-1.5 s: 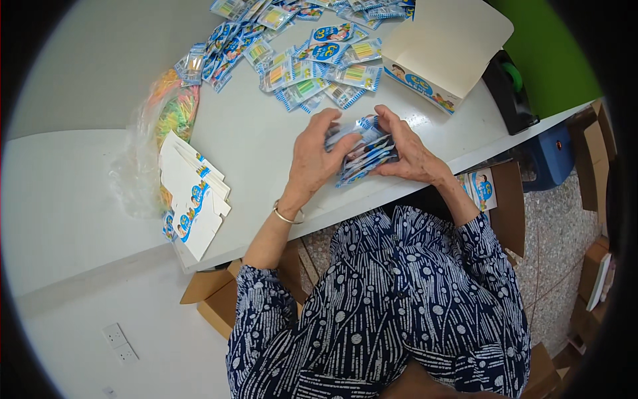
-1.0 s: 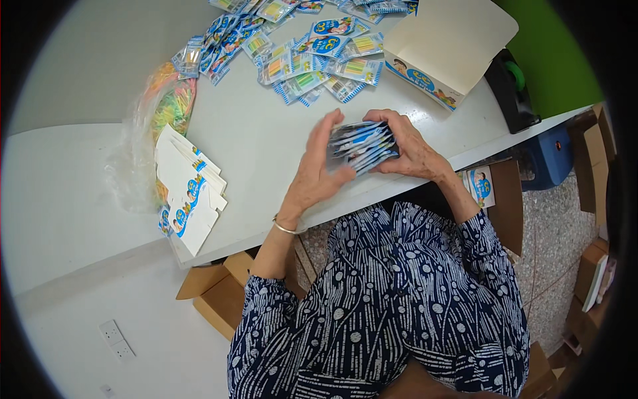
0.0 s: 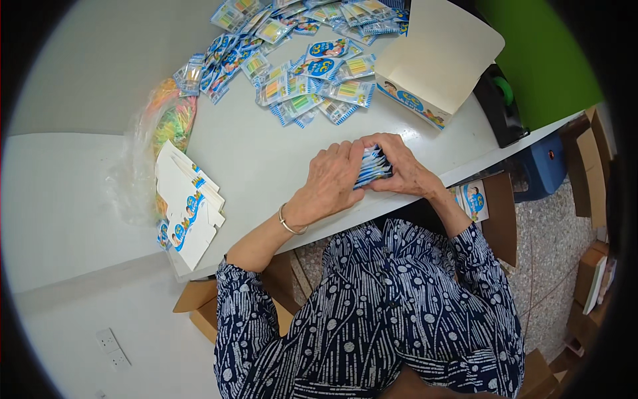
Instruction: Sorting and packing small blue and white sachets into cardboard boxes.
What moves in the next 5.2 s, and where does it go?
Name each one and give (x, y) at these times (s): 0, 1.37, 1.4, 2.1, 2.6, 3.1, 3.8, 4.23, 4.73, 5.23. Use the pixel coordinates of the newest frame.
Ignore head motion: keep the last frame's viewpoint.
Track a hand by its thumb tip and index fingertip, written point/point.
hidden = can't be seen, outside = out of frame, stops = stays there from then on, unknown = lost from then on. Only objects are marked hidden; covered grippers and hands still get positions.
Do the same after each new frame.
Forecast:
stack of blue and white sachets: (371, 166) (355, 171) (355, 171) (364, 169) (355, 174) (355, 175) (356, 175) (354, 175) (353, 173) (357, 170)
blue and white sachet with logo: (318, 68) (343, 63) (339, 71) (364, 148) hidden hidden hidden hidden hidden hidden
few blue and white sachets: (273, 88) (273, 88) (273, 88) (273, 88) (285, 85) (286, 86) (287, 78) (284, 72) (339, 135) (348, 136)
left hand: (358, 190)/(357, 148) (330, 64)/(328, 60) (328, 70)/(325, 67) (357, 151)/(357, 142) (299, 106)/(280, 72) (291, 101)/(283, 77) (294, 92)/(283, 74) (281, 86)/(274, 70) (336, 148)/(334, 130) (353, 144)/(340, 122)
right hand: (372, 187)/(365, 145) (369, 187)/(363, 152) (370, 186)/(363, 152) (366, 187)/(370, 134) (371, 196)/(362, 147) (371, 194)/(362, 148) (372, 193)/(362, 148) (371, 193)/(361, 150) (368, 194)/(363, 139) (366, 199)/(367, 123)

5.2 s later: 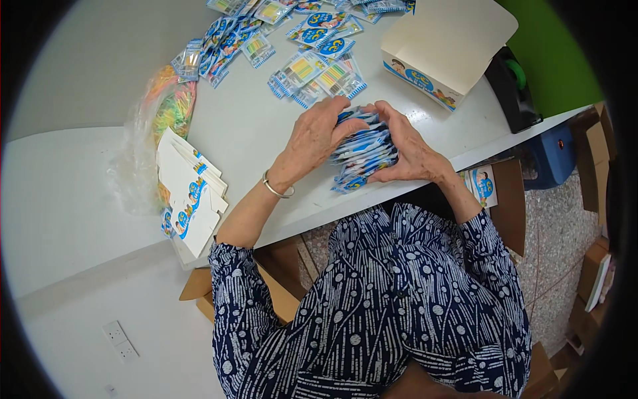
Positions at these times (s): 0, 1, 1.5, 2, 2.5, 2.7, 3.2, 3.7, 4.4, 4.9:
stack of blue and white sachets: (364, 152) (376, 146) (356, 133) (413, 51) (427, 75) (413, 71) (402, 68) stops
white cardboard display box with lid: (432, 63) (432, 63) (428, 56) (414, 58) (422, 63) (417, 63) stops
stack of blue and white sachets: (304, 69) (304, 69) (304, 69) (304, 69) (304, 69) (304, 69) (304, 69) (301, 73) (295, 79) (325, 83)
left hand: (359, 124)/(346, 101) (373, 177)/(374, 113) (359, 151)/(340, 92) (428, 64)/(380, 11) (425, 81)/(411, 31) (415, 82)/(412, 56) (427, 98)/(434, 74) (300, 69)/(282, 59) (299, 73)/(295, 74) (325, 75)/(312, 72)
right hand: (373, 182)/(374, 103) (405, 159)/(411, 91) (472, 65)/(472, 69) (443, 85)/(447, 93) (444, 88)/(448, 97) (443, 86)/(447, 97) (442, 83)/(445, 94) (426, 134)/(424, 137) (359, 105)/(360, 94) (343, 114)/(337, 99)

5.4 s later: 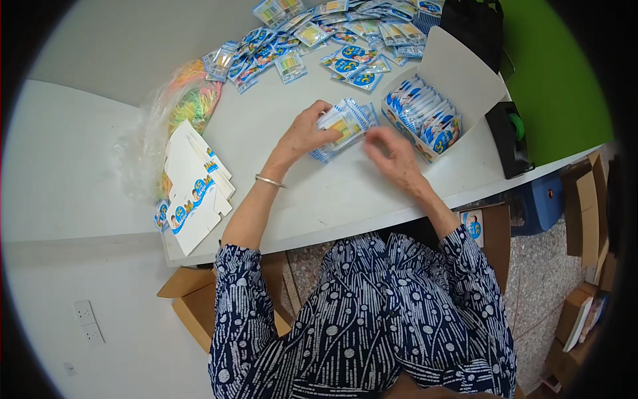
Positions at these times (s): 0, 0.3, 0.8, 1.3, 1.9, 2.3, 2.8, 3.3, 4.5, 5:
stack of blue and white sachets: (343, 127) (348, 156) (343, 170) (343, 174) (346, 174) (346, 172) (348, 169) (352, 173) (343, 175) (341, 176)
few blue and white sachets: (354, 65) (354, 65) (354, 65) (354, 65) (354, 65) (354, 65) (354, 65) (354, 65) (364, 68) (368, 75)
left hand: (337, 135)/(332, 115) (338, 168)/(341, 132) (323, 168)/(314, 130) (315, 172)/(306, 138) (331, 199)/(330, 183) (336, 198)/(327, 173) (329, 187)/(328, 171) (347, 123)/(346, 104) (350, 66)/(346, 60) (368, 85)/(359, 63)
right hand: (367, 147)/(368, 135) (353, 170)/(372, 119) (356, 186)/(353, 148) (359, 191)/(353, 144) (364, 189)/(352, 149) (362, 186)/(354, 148) (362, 184)/(354, 148) (364, 185)/(355, 161) (354, 186)/(347, 164) (355, 186)/(348, 163)

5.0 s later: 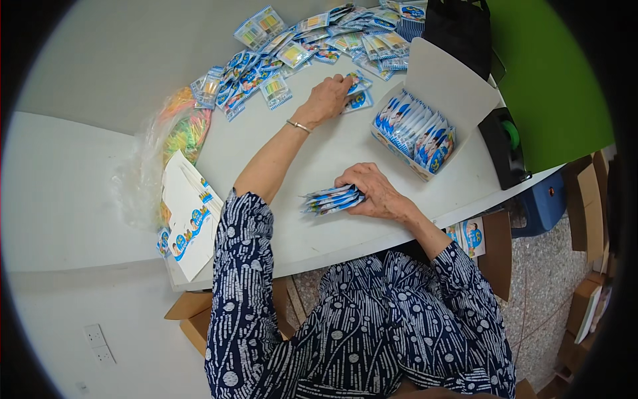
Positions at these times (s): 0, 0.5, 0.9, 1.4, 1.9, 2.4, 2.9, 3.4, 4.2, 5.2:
stack of blue and white sachets: (334, 199) (335, 199) (337, 199) (337, 185) (337, 185) (341, 188) (334, 201) (320, 191) (334, 194) (339, 195)
few blue and white sachets: (357, 92) (341, 91) (289, 101) (331, 160) hidden hidden hidden hidden hidden hidden
clear-backed blue and white sachet: hidden hidden hidden hidden hidden hidden hidden (274, 78) (306, 150) (294, 158)
left hand: (358, 103)/(347, 80) (341, 100)/(332, 81) (271, 85)/(262, 88) (325, 161)/(331, 142) (315, 162)/(314, 144) (322, 140)/(330, 143) (315, 59)/(286, 39) (287, 85)/(275, 65) (315, 158)/(294, 140) (285, 153)/(292, 143)
right hand: (349, 210)/(339, 187) (350, 209)/(342, 187) (349, 210)/(341, 188) (351, 199)/(347, 170) (349, 203)/(354, 150) (352, 208)/(352, 164) (346, 215)/(344, 178) (329, 209)/(328, 175) (348, 210)/(343, 166) (352, 211)/(345, 172)

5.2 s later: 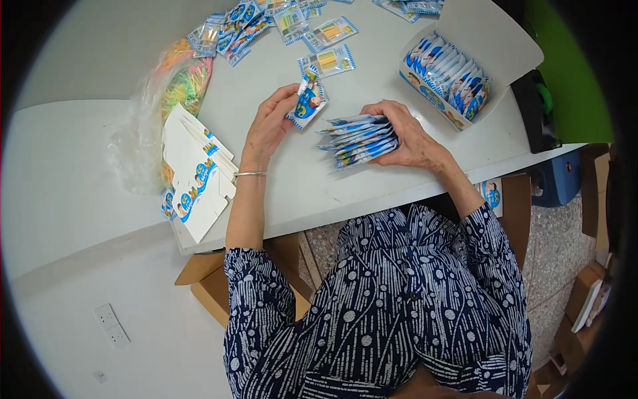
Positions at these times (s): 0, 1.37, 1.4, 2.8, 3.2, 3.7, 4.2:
clear-backed blue and white sachet: (308, 101) (313, 114) stops
left hand: (297, 95)/(305, 85) (350, 172)/(351, 157) (350, 171)/(352, 157) (350, 170)/(353, 152) (352, 169)/(350, 145) (352, 169)/(342, 137) (352, 164)/(340, 129)

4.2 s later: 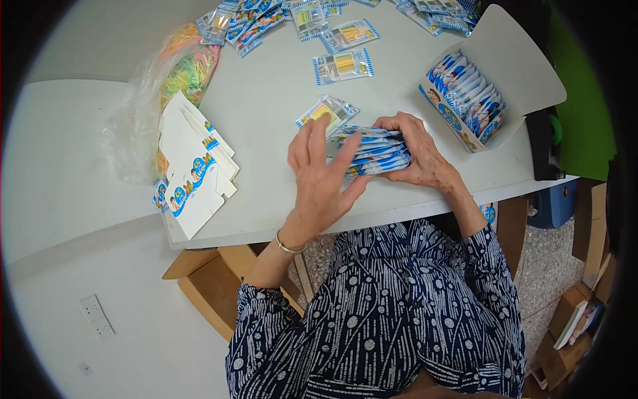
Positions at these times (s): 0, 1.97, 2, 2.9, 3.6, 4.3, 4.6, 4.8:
stack of blue and white sachets: (375, 151) (363, 158) (362, 158) (362, 161) (372, 139) (376, 140) (377, 142) (379, 132)
clear-backed blue and white sachet: (327, 115) (309, 24) (303, 25) (293, 0) (371, 113) hidden hidden hidden
left hand: (360, 174)/(354, 137) (314, 18)/(295, 19) (311, 19)/(290, 20) (295, 7)/outside (370, 177)/(360, 101) (359, 180)/(368, 111) (369, 178)/(369, 107) (369, 165)/(364, 97)
right hand: (386, 175)/(382, 129) (378, 178)/(371, 139) (377, 178)/(370, 139) (374, 180)/(368, 142) (375, 177)/(387, 99) (374, 190)/(380, 103) (373, 190)/(379, 105) (376, 184)/(396, 102)

